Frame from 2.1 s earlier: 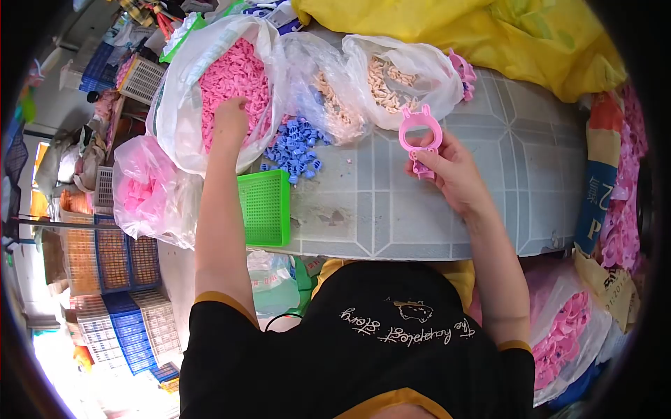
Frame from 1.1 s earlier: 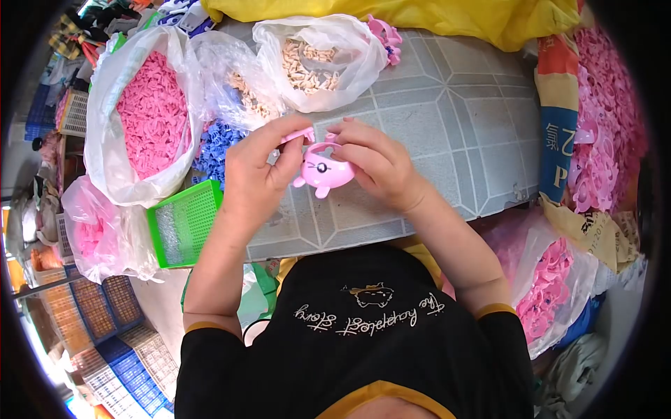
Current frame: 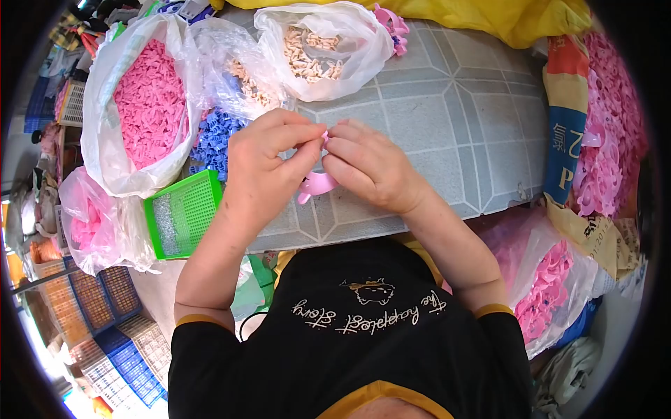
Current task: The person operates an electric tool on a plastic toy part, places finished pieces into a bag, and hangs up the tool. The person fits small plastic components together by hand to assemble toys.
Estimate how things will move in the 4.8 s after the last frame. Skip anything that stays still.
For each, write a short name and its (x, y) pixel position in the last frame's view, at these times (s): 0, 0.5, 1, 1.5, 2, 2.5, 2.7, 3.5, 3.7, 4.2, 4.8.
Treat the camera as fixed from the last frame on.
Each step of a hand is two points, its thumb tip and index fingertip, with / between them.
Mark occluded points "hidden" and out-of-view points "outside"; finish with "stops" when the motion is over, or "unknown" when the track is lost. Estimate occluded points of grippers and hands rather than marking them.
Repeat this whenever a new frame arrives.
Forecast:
pink bunny-shaped toy shell: (319, 178) (318, 137) (322, 123) (308, 160) (313, 159) (311, 120) (422, 51) (405, 29) (413, 31) stops
small pink plastic limb piece: hidden hidden hidden (303, 134) (316, 139) hidden hidden hidden hidden hidden hidden
left hand: (316, 143)/(320, 127) (186, 112)/(185, 103) (160, 120)/(155, 112) (295, 139)/(300, 120) (302, 145)/(309, 131) (306, 138)/(302, 102) (283, 141)/(280, 122) (305, 181)/(308, 175) (310, 182)/(313, 175) (326, 190)/(331, 183) (318, 186)/(322, 176)
right hand: (339, 178)/(330, 162) (323, 151)/(319, 116) (335, 130)/(321, 105) (332, 162)/(309, 154) (334, 165)/(313, 155) (358, 128)/(346, 107) (434, 71)/(440, 54) (410, 44)/(429, 28) (561, 91)/(572, 75) (617, 142)/(616, 132) (556, 96)/(531, 66)

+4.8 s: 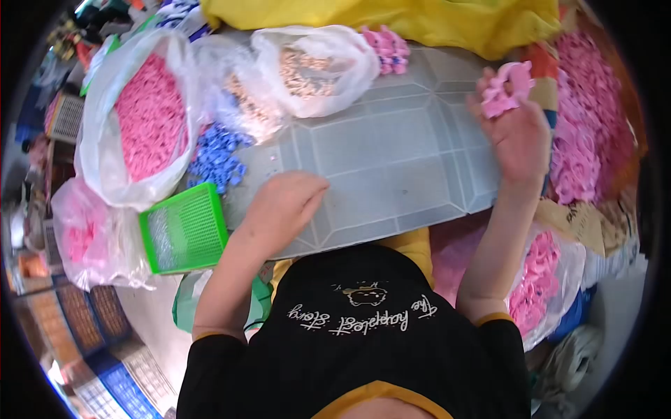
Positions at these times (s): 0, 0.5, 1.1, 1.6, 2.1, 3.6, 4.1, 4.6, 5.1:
pink bunny-shaped toy shell: (506, 89) (328, 111) (328, 113) (335, 101) (360, 85) (348, 126) (327, 107) stops
small blue plastic insert: hidden (225, 160) (324, 134) (334, 120) (360, 100) (350, 124) (333, 125) stops
left hand: (316, 192)/(320, 183) (226, 163)/(227, 152) (316, 139)/(317, 120) (304, 107)/(291, 87) (304, 79)/(305, 75) (337, 112)/(348, 105) (239, 82)/(240, 72) (243, 104)/(246, 96) (265, 100)/(270, 88)
right hand: (523, 97)/(500, 74) (342, 124)/(328, 102) (338, 133)/(327, 108) (347, 120)/(339, 96) (371, 99)/(366, 84) (367, 103)/(337, 114) (347, 119)/(332, 105) stops

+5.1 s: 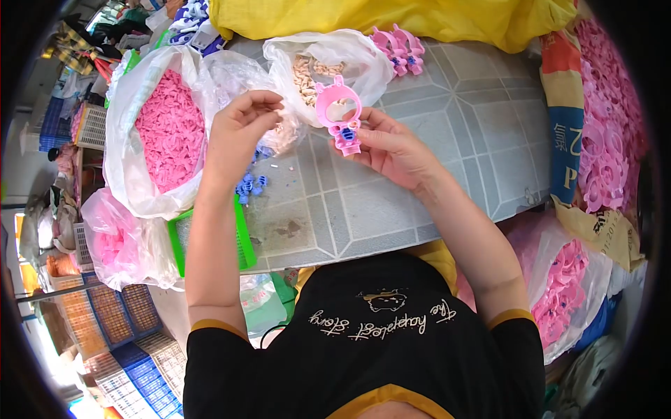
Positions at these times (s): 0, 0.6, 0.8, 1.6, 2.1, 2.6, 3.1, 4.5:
pink bunny-shaped toy shell: (341, 115) (349, 116) (350, 114) (347, 113) (347, 110) (349, 114) (349, 134) (332, 186)
small beige plastic peg: (281, 107) (337, 126) (338, 122) (341, 123) (341, 120) hidden hidden hidden
left hand: (276, 115)/(280, 102) (331, 123)/(328, 112) (333, 122)/(332, 113) (333, 131)/(338, 118) (333, 128)/(336, 117) (336, 133)/(340, 121) (183, 149)/(181, 142) (317, 150)/(321, 137)
right hand: (358, 129)/(344, 115) (353, 143)/(347, 112) (353, 143)/(350, 111) (360, 131)/(351, 113) (362, 127)/(353, 113) (361, 135)/(354, 114) (346, 146)/(349, 137) (348, 182)/(343, 170)

